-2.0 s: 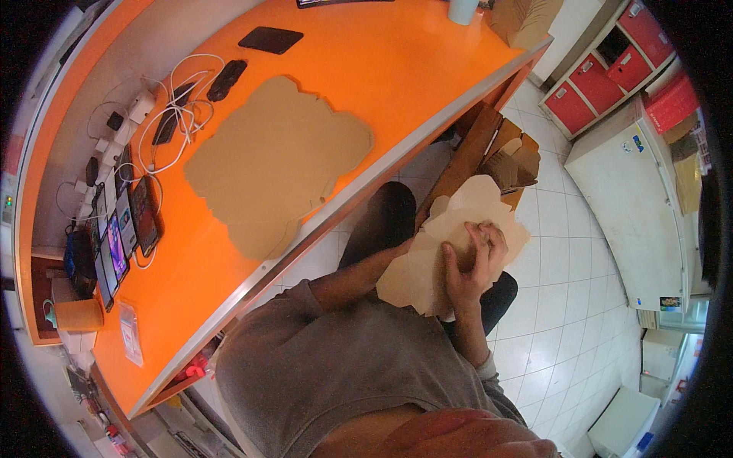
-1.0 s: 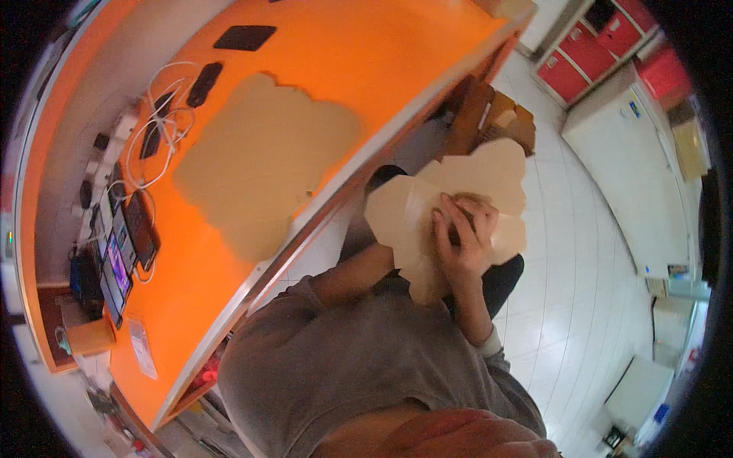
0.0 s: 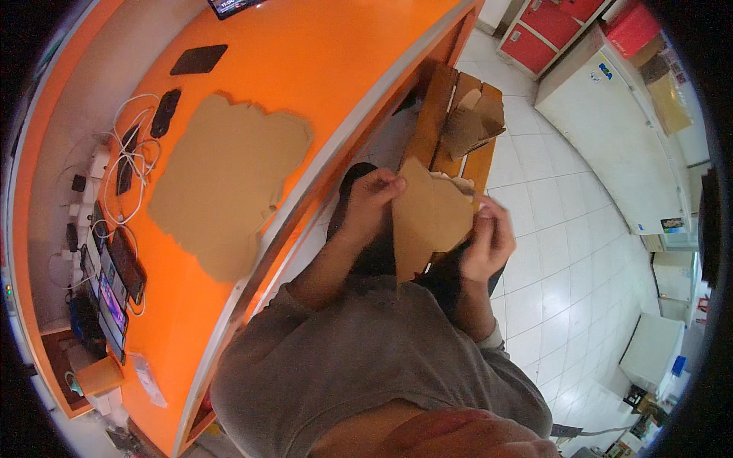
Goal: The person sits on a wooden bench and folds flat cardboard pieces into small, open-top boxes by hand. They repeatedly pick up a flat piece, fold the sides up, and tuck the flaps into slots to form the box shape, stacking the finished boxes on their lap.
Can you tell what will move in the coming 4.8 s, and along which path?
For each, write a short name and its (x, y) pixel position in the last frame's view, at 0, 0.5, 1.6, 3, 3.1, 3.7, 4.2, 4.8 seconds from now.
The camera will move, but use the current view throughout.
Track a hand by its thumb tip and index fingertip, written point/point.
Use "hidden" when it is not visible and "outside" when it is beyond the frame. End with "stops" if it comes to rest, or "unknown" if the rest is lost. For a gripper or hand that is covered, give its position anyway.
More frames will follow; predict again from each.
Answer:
brown cardboard box blank: (431, 215) (428, 207) (422, 191) (435, 215) (432, 221) (401, 259) (409, 254) (413, 242)
left hand: (400, 183)/(401, 186) (427, 293)/(428, 275) (438, 225)/(438, 197) (433, 248)/(440, 225) (430, 252)/(439, 230) (411, 257)/(418, 245) (408, 230)/(396, 217) (412, 229)/(412, 218)
right hand: (461, 214)/(464, 198) (475, 191)/(469, 199) (464, 227)/(478, 230) (477, 225)/(483, 197) (470, 231)/(478, 196) (428, 243)/(424, 212) (429, 239)/(424, 235) (448, 222)/(446, 209)

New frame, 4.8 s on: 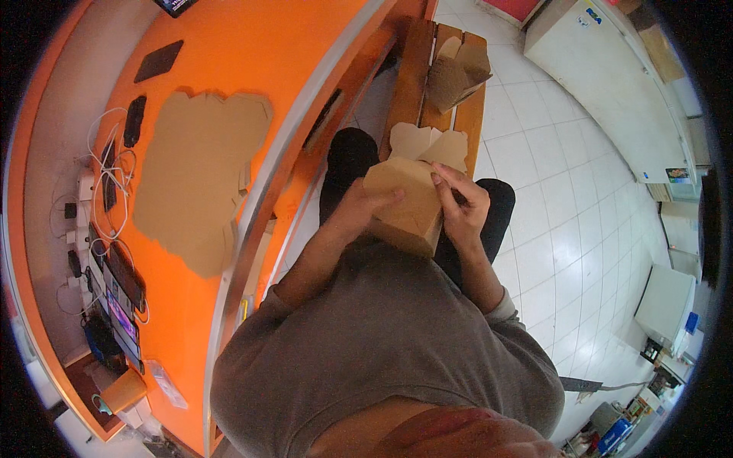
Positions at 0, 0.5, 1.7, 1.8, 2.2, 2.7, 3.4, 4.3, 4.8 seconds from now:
brown cardboard box blank: (404, 206) (397, 207) (410, 190) (410, 177) (446, 158) (418, 177) (420, 174) (395, 182) (403, 177)
left hand: (401, 193)/(401, 180) (399, 193)/(400, 179) (406, 181)/(405, 162) (404, 171)/(403, 151) (433, 211)/(435, 186) (412, 190)/(415, 177) (414, 166)/(383, 140) (392, 174)/(398, 158) (403, 175)/(400, 153)
right hand: (439, 181)/(436, 167) (439, 196)/(425, 185) (429, 187)/(434, 166) (414, 204)/(428, 159) (487, 152)/(481, 136) (427, 184)/(434, 165) (460, 161)/(457, 155) (439, 166)/(422, 153) (445, 151)/(435, 138)

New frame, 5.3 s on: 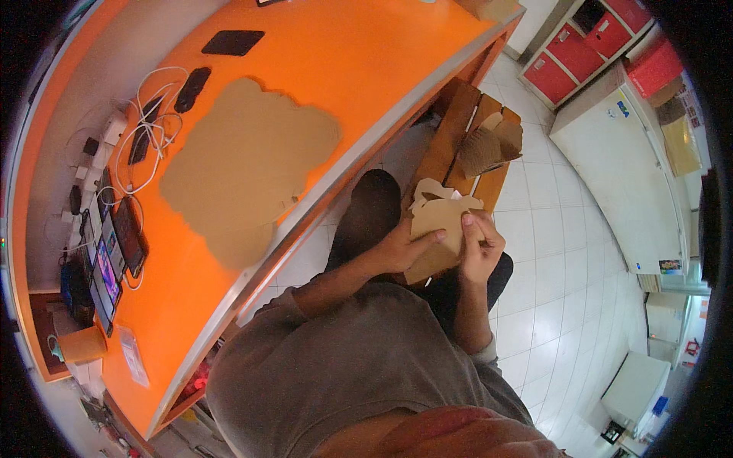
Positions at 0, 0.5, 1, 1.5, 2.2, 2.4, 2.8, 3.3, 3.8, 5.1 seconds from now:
brown cardboard box blank: (438, 235) (437, 219) (445, 231) (439, 210) (443, 227) (436, 233) (444, 224) (465, 209) (542, 145) hidden
stack of nested cardboard boxes: (489, 145) (489, 145) (489, 145) (489, 145) (489, 145) (489, 145) (489, 145) (489, 145) (489, 145) (484, 224)
left hand: (443, 238)/(447, 219) (437, 236)/(437, 227) (443, 243)/(442, 224) (431, 216)/(436, 201) (437, 227)/(450, 220) (418, 252)/(435, 231) (434, 255)/(439, 196) (444, 235)/(430, 162) (461, 213)/(461, 153) (428, 250)/(460, 182)
right hand: (464, 218)/(462, 213) (444, 231)/(449, 212) (471, 225)/(466, 226) (459, 238)/(466, 236) (460, 248)/(476, 208) (448, 250)/(461, 206) (454, 247)/(480, 206) (467, 245)/(510, 199) (535, 164)/(564, 162) (570, 236)/(560, 233)

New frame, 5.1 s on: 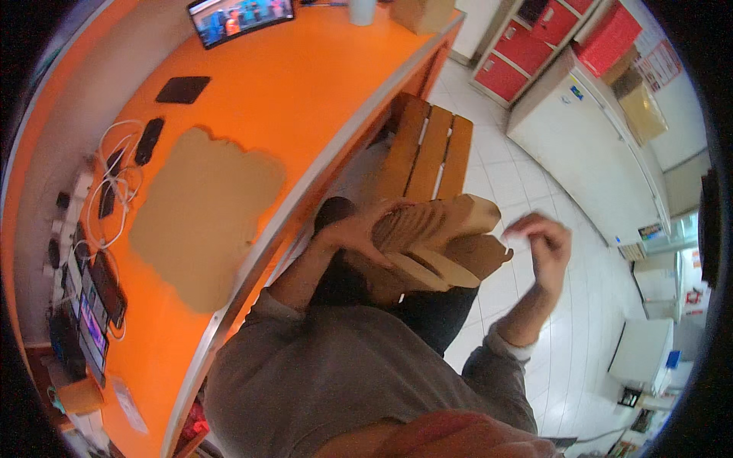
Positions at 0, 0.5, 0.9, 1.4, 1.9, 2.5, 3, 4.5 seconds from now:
stack of nested cardboard boxes: (438, 238) (408, 293) (348, 291) (363, 275) (442, 158) stops
brown cardboard box blank: (402, 238) (402, 238) (402, 238) (402, 238) (402, 238) (402, 238) (400, 233) (424, 247)
left hand: (388, 272)/(411, 200) (381, 312)/(406, 255) (349, 284)/(363, 236) (370, 251)/(375, 227) (364, 232)/(366, 229) (365, 233)/(367, 231) (368, 232)/(369, 230) (373, 231)/(400, 232)
right hand: (527, 235)/(516, 234) (404, 308)/(394, 293) (409, 311)/(396, 281) (394, 328)/(398, 236) (438, 160)/(478, 151) (406, 279)/(404, 254) (414, 263)/(417, 262) (400, 245)/(399, 233)

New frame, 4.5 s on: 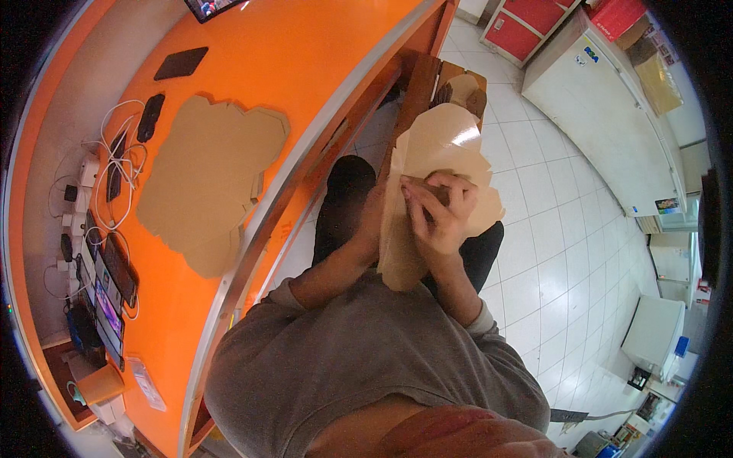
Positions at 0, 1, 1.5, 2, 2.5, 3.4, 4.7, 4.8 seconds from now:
brown cardboard box blank: (438, 189) (393, 214) (346, 195) (323, 178) (330, 185) (356, 197) (354, 237) (357, 236)
left hand: (385, 183)/(414, 184) (409, 184)/(410, 177) (431, 225)/(427, 203) (417, 214)/(422, 198) (424, 215)/(426, 197) (414, 214)/(418, 199) (389, 200)/(385, 183) (383, 191)/(377, 176)
right hand: (414, 197)/(412, 183) (440, 191)/(440, 181) (462, 195)/(468, 182) (439, 218)/(449, 210) (451, 202)/(454, 192) (446, 202)/(448, 187) (424, 208)/(422, 202) (431, 204)/(429, 198)

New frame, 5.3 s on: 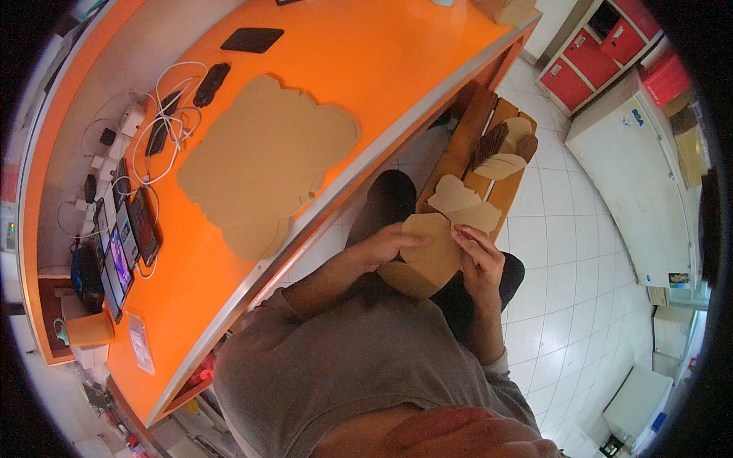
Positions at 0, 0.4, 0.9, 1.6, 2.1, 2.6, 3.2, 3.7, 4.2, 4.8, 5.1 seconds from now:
brown cardboard box blank: (425, 256) (425, 257) (423, 254) (428, 252) (434, 246) (473, 222) (474, 221) (457, 226) (433, 241) (437, 238) (438, 239)
left hand: (427, 239)/(433, 232) (428, 242)/(435, 235) (423, 259)/(433, 246) (427, 255)/(428, 246) (430, 244)/(434, 231) (435, 249)/(440, 216) (445, 260)/(451, 234) (439, 242)/(445, 231) (443, 218)/(431, 197) (440, 211)/(424, 197) (438, 214)/(423, 202)
right hand: (463, 244)/(458, 235) (461, 249)/(457, 238) (450, 247)/(446, 237) (451, 242)/(451, 242) (455, 236)/(453, 233) (514, 225)/(503, 213) (498, 220)/(508, 206) (454, 237)/(472, 215) (458, 234)/(461, 224) (455, 226)/(468, 217) (456, 225)/(463, 218)

